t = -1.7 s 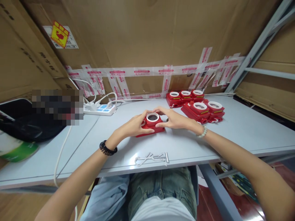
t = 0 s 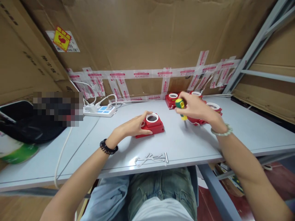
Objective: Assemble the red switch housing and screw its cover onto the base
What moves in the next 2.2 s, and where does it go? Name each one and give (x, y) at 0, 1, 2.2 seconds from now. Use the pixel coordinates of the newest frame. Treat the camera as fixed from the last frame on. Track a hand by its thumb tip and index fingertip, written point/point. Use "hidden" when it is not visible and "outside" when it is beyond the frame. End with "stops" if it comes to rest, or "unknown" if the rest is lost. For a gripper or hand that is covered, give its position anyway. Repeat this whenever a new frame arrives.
green and yellow screwdriver: (183, 110) (161, 130) (167, 124)
right hand: (176, 110)/(178, 105) (156, 122)/(161, 121) (161, 113)/(169, 114)

